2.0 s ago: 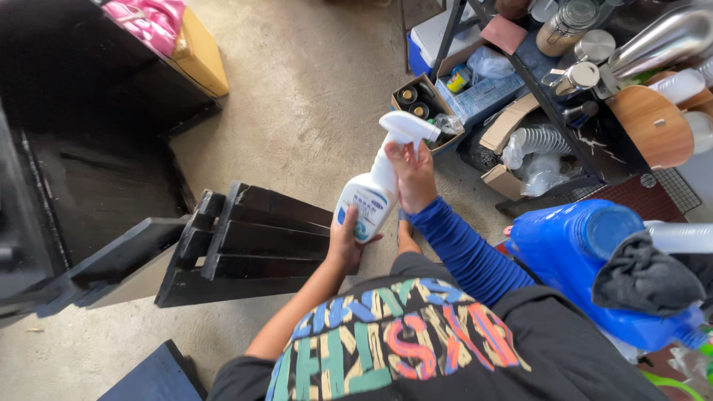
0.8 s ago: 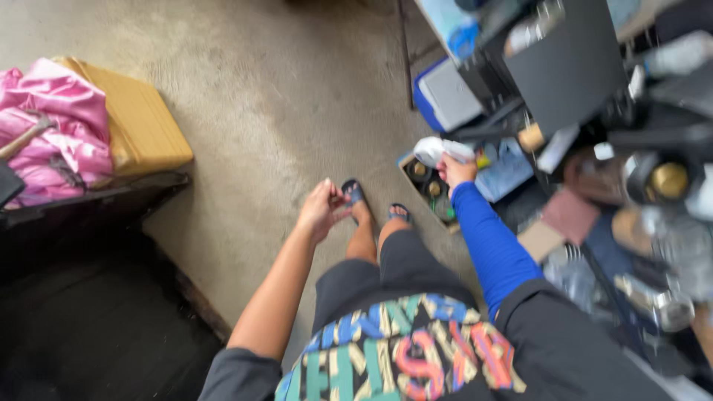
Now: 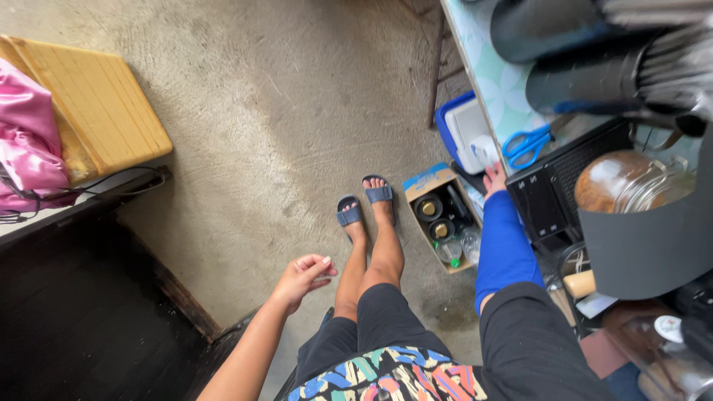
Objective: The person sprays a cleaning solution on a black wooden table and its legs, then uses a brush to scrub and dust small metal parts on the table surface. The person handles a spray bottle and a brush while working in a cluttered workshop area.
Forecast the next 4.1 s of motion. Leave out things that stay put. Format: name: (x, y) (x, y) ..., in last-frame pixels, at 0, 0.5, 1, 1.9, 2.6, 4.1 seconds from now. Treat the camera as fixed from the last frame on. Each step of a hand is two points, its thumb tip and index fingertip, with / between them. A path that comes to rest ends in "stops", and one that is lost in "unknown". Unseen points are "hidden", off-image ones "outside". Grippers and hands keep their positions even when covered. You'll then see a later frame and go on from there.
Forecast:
left hand: (333, 250)/(337, 257) (314, 247)/(316, 239) outside/(36, 206) outside outside outside
right hand: (504, 142)/(500, 137) (419, 152)/(386, 170) (33, 341)/outside outside outside outside

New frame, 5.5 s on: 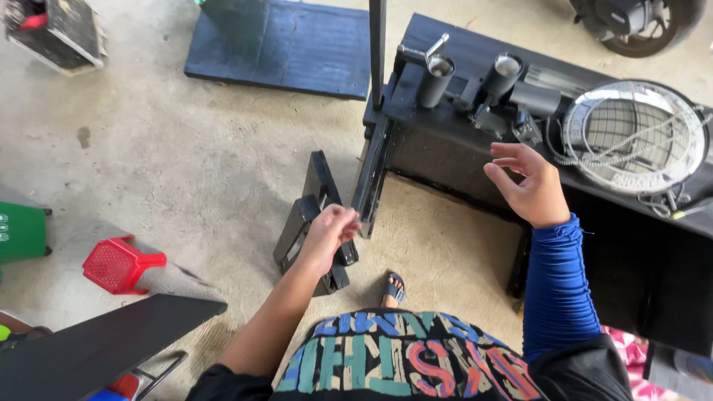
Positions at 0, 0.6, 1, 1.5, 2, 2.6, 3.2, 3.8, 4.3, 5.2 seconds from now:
black cylindrical track spotlight: (435, 82) (433, 83) (434, 77) (466, 164) (591, 236) (595, 237) (546, 225) (526, 232) (530, 232) (536, 249)
paintbrush with black and yellow handle: outside outside outside outside outside (711, 215) outside (646, 256) (608, 267) (575, 270)
left hand: (349, 213)/(350, 220) (323, 205)/(330, 209) (332, 194)/(337, 198) (420, 184)/(417, 167) (591, 225)/(574, 223) (598, 257)/(610, 218) (543, 248)/(555, 209) (520, 252)/(535, 217) (529, 255)/(532, 219) (538, 285)/(568, 241)
right hand: (490, 168)/(495, 149) (416, 90)/(438, 46) (435, 82)/(448, 48) (508, 160)/(497, 147) (663, 233)/(633, 232) (701, 222)/(693, 222) outside (616, 251)/(620, 250) (583, 271)/(582, 256) (546, 290)/(558, 246)

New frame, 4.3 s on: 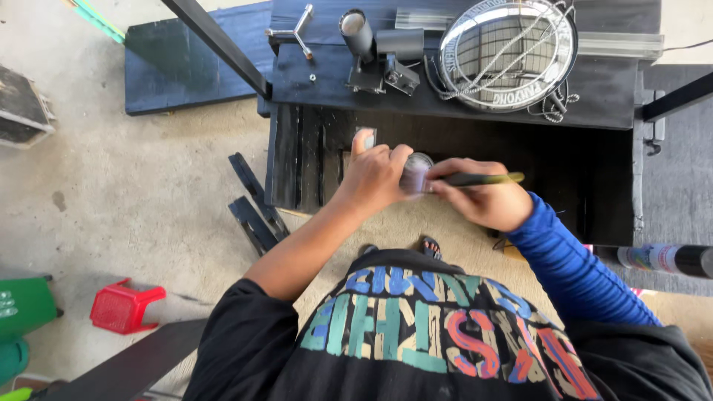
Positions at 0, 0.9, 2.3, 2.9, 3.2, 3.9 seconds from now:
black cylindrical track spotlight: (410, 168) (405, 182) (386, 174) (370, 177) (368, 183) (370, 188)
paintbrush with black and yellow handle: (457, 179) (446, 192) (435, 190) (432, 145) (449, 151) (444, 183)
left hand: (418, 189)/(405, 155) (411, 214)/(420, 166) (393, 204)/(379, 162) (386, 196)/(364, 158) (385, 205)/(361, 163) (389, 195)/(362, 165)
right hand: (437, 190)/(434, 177) (427, 218)/(427, 174) (423, 185)/(413, 164) (409, 175)/(402, 165) (410, 167)/(405, 148) (416, 170)/(419, 165)

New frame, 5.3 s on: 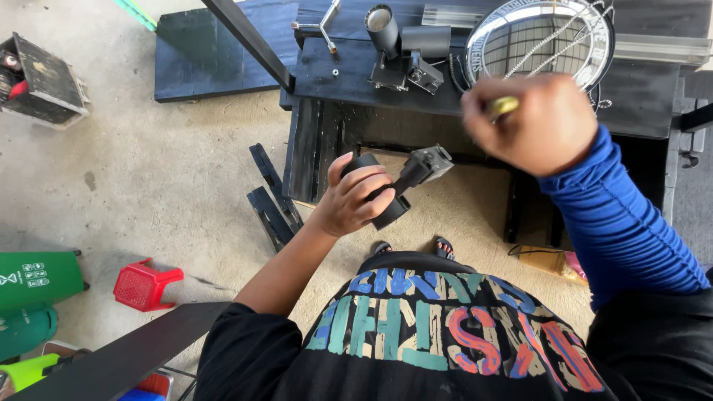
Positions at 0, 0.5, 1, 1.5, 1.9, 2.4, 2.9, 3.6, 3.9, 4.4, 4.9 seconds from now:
black cylindrical track spotlight: (379, 190) (371, 195) (363, 194) (357, 193) (376, 198) (382, 200) (381, 187) (377, 160) (374, 163) (372, 158) (374, 156)
paintbrush with black and yellow handle: (495, 109) (490, 95) (491, 105) (470, 155) (484, 177) (496, 137) (523, 105) (421, 199) (398, 201) (424, 194) (431, 158)
left hand: (391, 196)/(391, 196) (386, 202)/(382, 203) (378, 200)/(373, 198) (376, 193)/(352, 183) (390, 209)/(382, 190) (395, 211)/(397, 203) (400, 205)/(392, 191) (390, 183)/(366, 147) (392, 176)/(366, 148) (391, 167)/(361, 140) (395, 169)/(363, 136)
right hand: (466, 115)/(468, 122) (462, 102)/(460, 110) (464, 118)/(459, 120) (452, 154)/(449, 146) (472, 184)/(466, 159) (471, 147)/(460, 142) (490, 105)/(484, 90) (415, 196)/(404, 180) (399, 201)/(388, 191) (406, 192)/(403, 188) (404, 174)/(399, 163)

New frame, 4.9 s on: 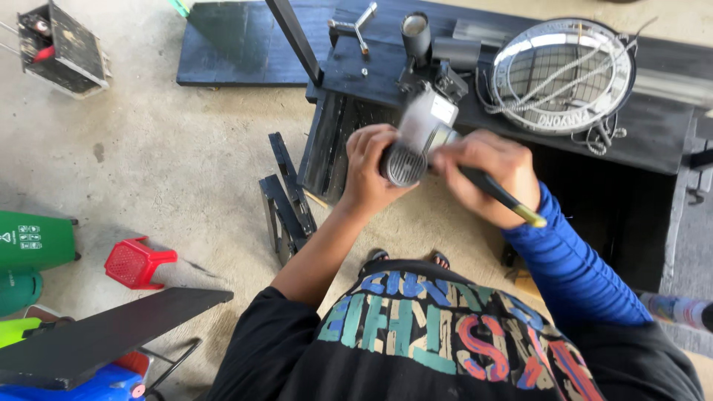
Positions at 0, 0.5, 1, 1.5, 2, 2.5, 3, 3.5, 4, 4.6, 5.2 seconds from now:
black cylindrical track spotlight: (403, 160) (399, 154) (390, 156) (382, 158) (383, 155) (378, 151) (374, 147) (368, 149) (353, 149) (427, 194) (400, 191)
paintbrush with black and yellow handle: (466, 167) (471, 158) (463, 184) (477, 189) (441, 188) (428, 173) (449, 187) (494, 181) (496, 164) (485, 197) (517, 193)
left hand: (421, 176)/(397, 139) (416, 168)/(391, 134) (413, 167)/(384, 134) (394, 168)/(384, 137) (393, 160)/(381, 138) (395, 158)/(372, 131) (366, 148)/(371, 133) (358, 154)/(369, 131) (321, 136)/(360, 131) (422, 211)/(420, 161) (395, 187)/(395, 175)
right hand: (436, 179)/(434, 168) (445, 165)/(442, 157) (440, 195)/(433, 184) (454, 182)/(445, 152) (432, 178)/(427, 152) (429, 166)/(423, 137) (437, 175)/(435, 149) (473, 175)/(472, 157) (479, 159)/(475, 141) (462, 194)/(452, 190) (480, 185)/(471, 185)

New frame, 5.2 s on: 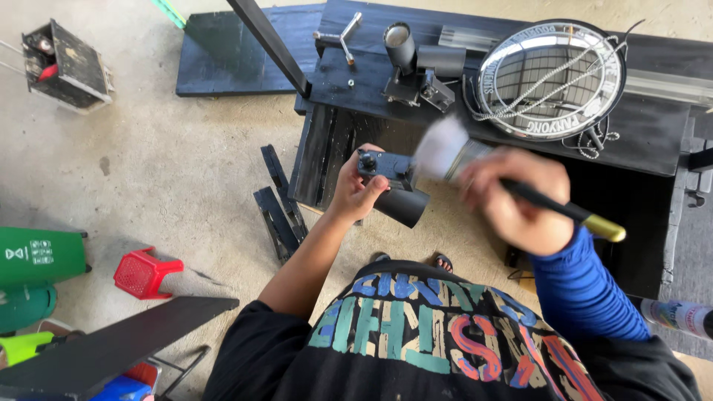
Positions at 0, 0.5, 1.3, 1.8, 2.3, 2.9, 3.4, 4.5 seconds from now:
black cylindrical track spotlight: (392, 187) (384, 189) (374, 184) (378, 179) (382, 177) (382, 157) (366, 148) (391, 178)
paintbrush with black and yellow handle: (507, 183) (489, 149) (434, 189) (534, 126) (504, 146) (501, 143) (485, 129) (468, 199)
left hand: (387, 183)/(387, 171) (364, 175)/(376, 160) (353, 163)/(364, 154) (375, 193)/(368, 161) (375, 188)/(370, 153) (406, 180)/(384, 149) (392, 165)/(372, 150) (409, 205)/(378, 172)
right hand: (470, 177)/(461, 177) (469, 166)/(460, 168) (415, 201)/(400, 177) (513, 109)/(501, 106) (491, 142)/(478, 135) (490, 137)/(480, 131) (475, 126)/(467, 119) (440, 191)/(456, 179)

